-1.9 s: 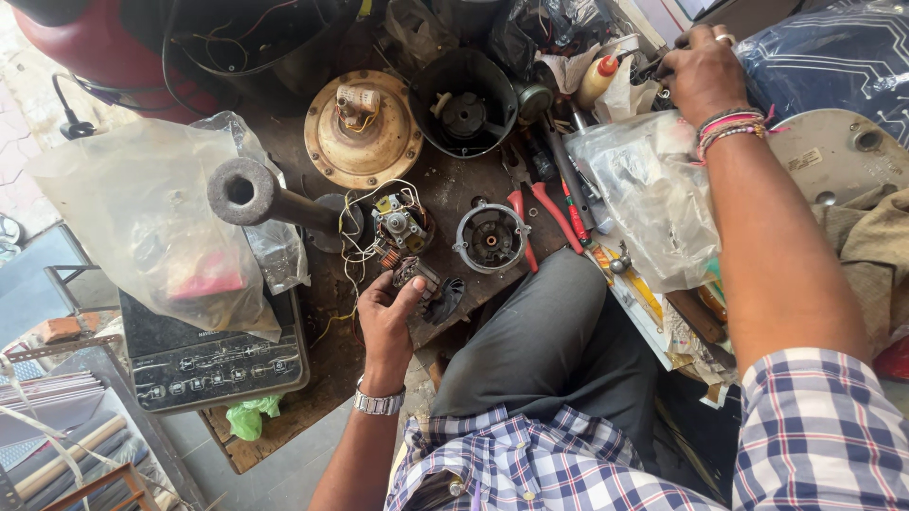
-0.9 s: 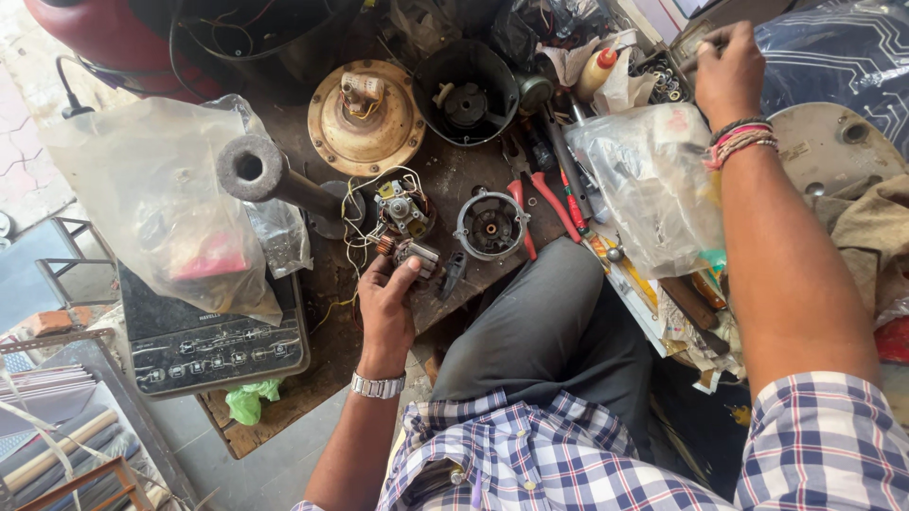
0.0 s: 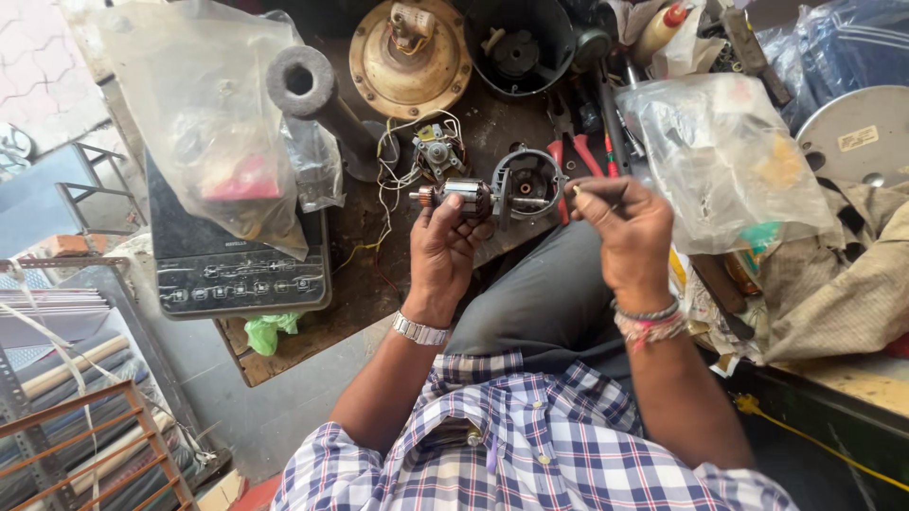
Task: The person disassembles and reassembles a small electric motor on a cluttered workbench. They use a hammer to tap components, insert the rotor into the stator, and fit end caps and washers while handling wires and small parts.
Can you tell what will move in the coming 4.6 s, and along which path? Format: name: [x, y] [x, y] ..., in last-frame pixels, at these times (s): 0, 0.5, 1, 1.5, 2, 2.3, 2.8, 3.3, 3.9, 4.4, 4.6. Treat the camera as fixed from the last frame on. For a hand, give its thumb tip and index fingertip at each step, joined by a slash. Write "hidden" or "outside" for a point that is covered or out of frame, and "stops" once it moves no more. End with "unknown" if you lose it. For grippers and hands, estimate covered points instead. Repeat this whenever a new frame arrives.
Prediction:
motor rotor with black fan: [466, 197] [473, 203] [481, 208] [485, 213] [529, 219] [532, 218] [534, 215] [533, 215] [533, 209] [504, 201] [511, 207]
motor stator with wires: [438, 150] [438, 150] [438, 150] [438, 150] [438, 150] [441, 155] [440, 155] [441, 156] [444, 135] [458, 162] [470, 169]
left hand: [453, 199]/[457, 190] [460, 205]/[466, 196] [467, 210]/[473, 196] [476, 212]/[480, 202] [462, 225]/[423, 194] [466, 205]/[413, 148] [463, 190]/[419, 137] [459, 192]/[422, 133] [426, 160]/[427, 122] [453, 198]/[435, 151] [469, 208]/[437, 147]
right hand: [582, 196]/[584, 188] [545, 223]/[551, 203] [529, 230]/[541, 205] [517, 269]/[548, 193] [545, 252]/[563, 212] [551, 252]/[564, 213] [551, 250]/[567, 211] [553, 250]/[568, 211] [546, 258]/[577, 199] [500, 242]/[539, 177] [495, 241]/[533, 177]

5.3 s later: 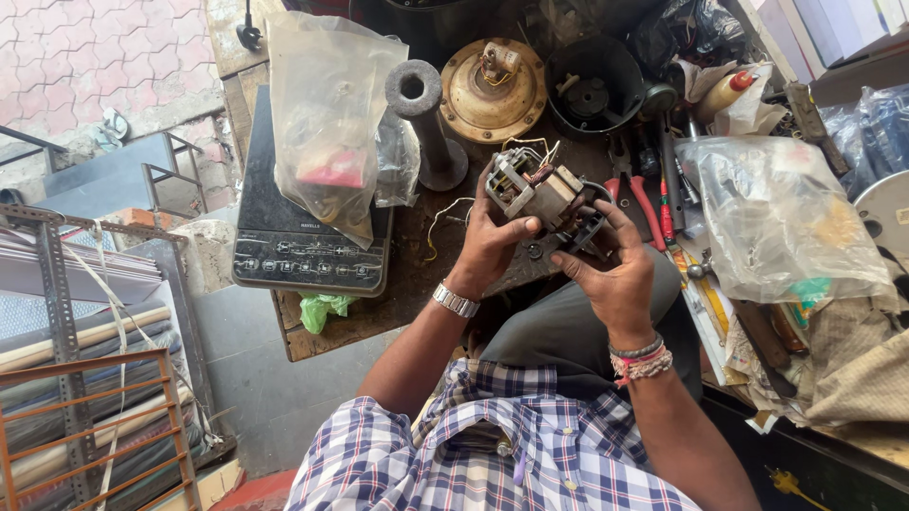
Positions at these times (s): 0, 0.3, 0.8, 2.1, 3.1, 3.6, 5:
motor rotor with black fan: [578, 227] [567, 237] [567, 233] [556, 221] [574, 231] [545, 220] [459, 208]
motor stator with wires: [537, 192] [526, 194] [528, 192] [527, 204] [537, 211] [525, 207] [452, 193]
left hand: [534, 225]/[505, 156] [513, 233]/[506, 164] [513, 236]/[523, 165] [492, 197]/[536, 190] [500, 211]/[532, 205] [497, 207]/[528, 203] [416, 203]/[466, 187]
right hand: [555, 256]/[594, 201] [542, 265]/[587, 214] [541, 261]/[588, 214] [523, 243]/[580, 178] [536, 263]/[581, 188] [538, 251]/[556, 194] [585, 225]/[589, 208]

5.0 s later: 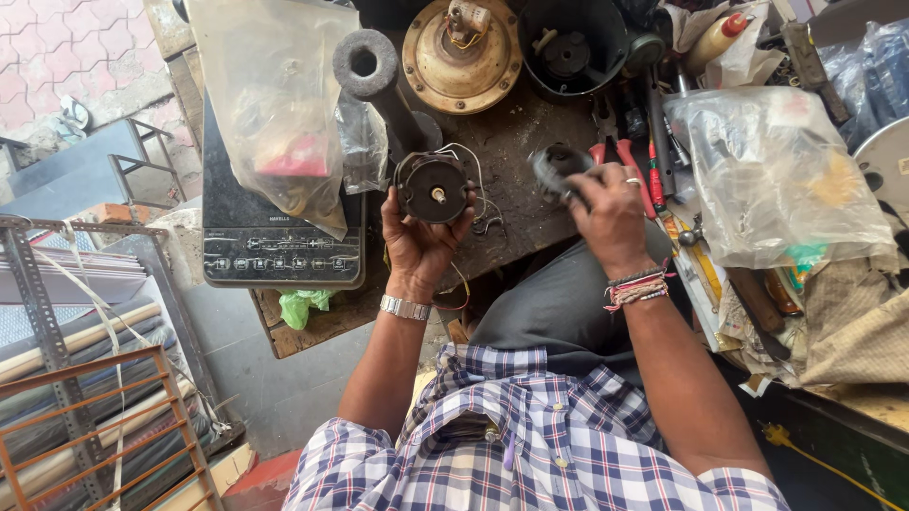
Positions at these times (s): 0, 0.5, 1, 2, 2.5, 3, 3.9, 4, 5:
motor rotor with black fan: [435, 192] [474, 192] [477, 190] hidden hidden hidden hidden hidden hidden
motor stator with wires: [425, 177] [461, 179] [463, 179] [509, 198] [508, 203] [513, 200] [520, 198] [519, 195] [514, 177]
round metal motor end cap: [562, 169] [553, 196] [565, 178] [539, 213] [538, 219] [544, 215] [545, 194] [544, 191] [532, 166]
left hand: [387, 190]/[441, 169] [426, 187]/[474, 171] [430, 189]/[477, 173] [486, 201]/[493, 215] [484, 196]/[493, 215] [489, 201]/[522, 191] [492, 187]/[525, 182] [492, 184]/[523, 181] [484, 170]/[523, 173]
right hand: [569, 199]/[572, 181] [570, 209]/[592, 165] [559, 211]/[581, 142] [528, 248]/[578, 186] [522, 262]/[568, 190] [533, 256]/[564, 188] [541, 233]/[567, 162] [540, 228]/[560, 156] [528, 202]/[549, 128]

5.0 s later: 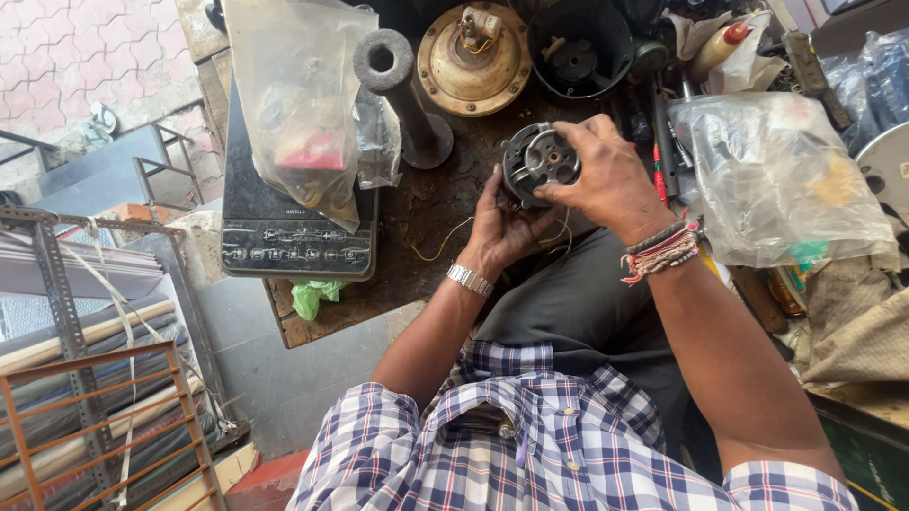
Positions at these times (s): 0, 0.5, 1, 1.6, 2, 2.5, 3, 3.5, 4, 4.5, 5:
motor stator with wires: [525, 173] [530, 165] [530, 165] [534, 167] [539, 169] [536, 174] [530, 179] [529, 182] [531, 181] [528, 178] [540, 187]
wooden-handled ball-peen hammer: [747, 285] [747, 285] [747, 285] [747, 285] [745, 268] [692, 240] [565, 174] [564, 175] [566, 169] [579, 159] [589, 153]
left hand: [497, 167]/[534, 171] [550, 207]/[512, 130] [567, 182]/[517, 114] [569, 189]/[518, 116] [572, 190]/[524, 116] [569, 197]/[519, 124] [568, 197]/[515, 125] [566, 198]/[517, 126] [566, 201]/[518, 126] [561, 198]/[512, 130] [570, 209]/[524, 138]
right hand: [539, 196]/[561, 125] [531, 186]/[549, 121] [658, 166]/[677, 139] [662, 166]/[666, 146] [734, 289]/[757, 264] [687, 274]/[709, 233] [579, 216]/[583, 155] [576, 217]/[581, 164] [580, 212]/[588, 160] [591, 209]/[599, 160] [597, 197]/[607, 152]

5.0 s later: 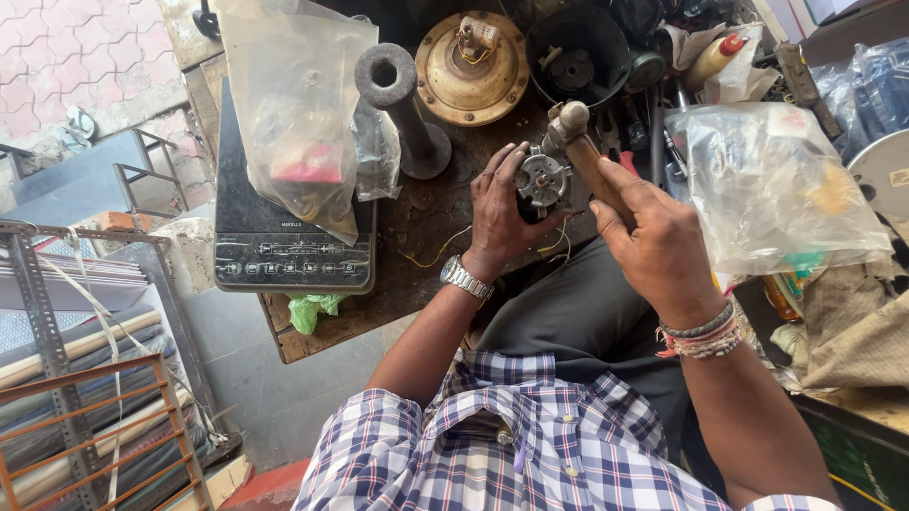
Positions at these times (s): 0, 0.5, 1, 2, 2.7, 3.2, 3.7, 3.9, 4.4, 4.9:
motor stator with wires: [537, 196] [524, 190] [530, 190] [528, 181] [541, 185] [547, 191] [537, 186] [531, 195] [516, 197] [526, 184]
round metal motor end cap: [541, 179] [527, 172] [535, 172] [530, 163] [549, 166] [551, 174] [553, 180] [550, 190] [544, 217] [553, 210]
wooden-handled ball-peen hammer: [589, 165] [584, 153] [584, 163] [590, 184] [761, 293] [751, 300] stops
left hand: [566, 217]/[521, 148] [557, 209]/[500, 145] [559, 217]/[514, 144] [547, 213]/[511, 139] [559, 210]/[529, 138] [551, 223]/[537, 153] [506, 235]/[536, 243] [492, 200]/[553, 208] [497, 191]/[518, 186] [522, 181]/[529, 170]
right hand: [595, 206]/[605, 162] [586, 196]/[597, 150] [586, 201]/[594, 156] [592, 221]/[605, 179] [763, 325]/[759, 295] [536, 235]/[577, 145] [545, 222]/[574, 139] [541, 231]/[570, 151] [527, 263]/[571, 186] [523, 238]/[577, 168]

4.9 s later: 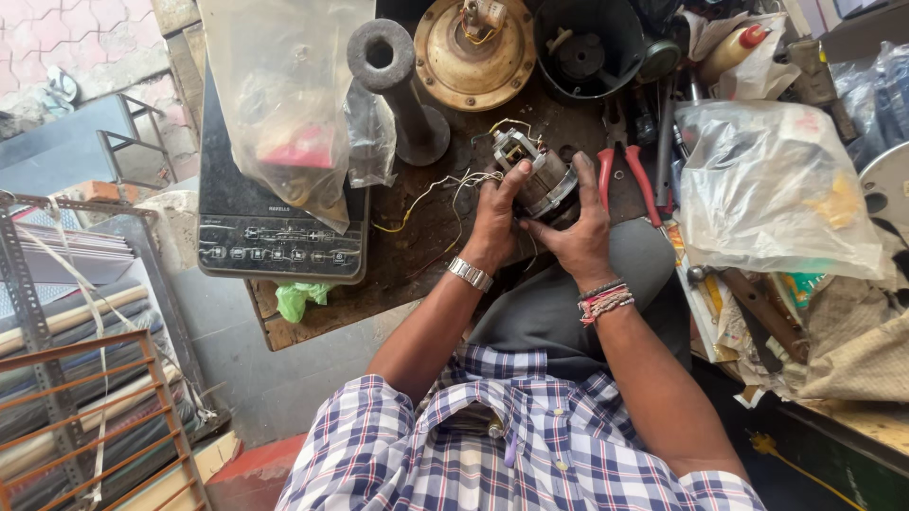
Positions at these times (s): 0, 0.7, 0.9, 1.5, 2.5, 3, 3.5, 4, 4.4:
motor stator with wires: [528, 168] [514, 161] [516, 160] [519, 158] [518, 159] [531, 164] [522, 163] [475, 166] [492, 160]
round metal motor end cap: [555, 196] [553, 180] [558, 183] [559, 182] [559, 185] [565, 193] [556, 193] [503, 198] [526, 183]
left hand: [525, 165]/[532, 153] [526, 185]/[515, 159] [530, 187]/[514, 154] [533, 191]/[514, 148] [532, 194]/[513, 149] [517, 169]/[536, 163] [511, 166]/[514, 142] [463, 166]/[478, 158] [478, 155]/[496, 150]
right hand: [523, 224]/[583, 152] [531, 216]/[602, 144] [544, 212]/[597, 151] [557, 206]/[603, 156] [544, 217]/[599, 154] [532, 223]/[588, 148] [534, 228]/[593, 148] [592, 180]/[603, 161] [552, 195]/[551, 196]

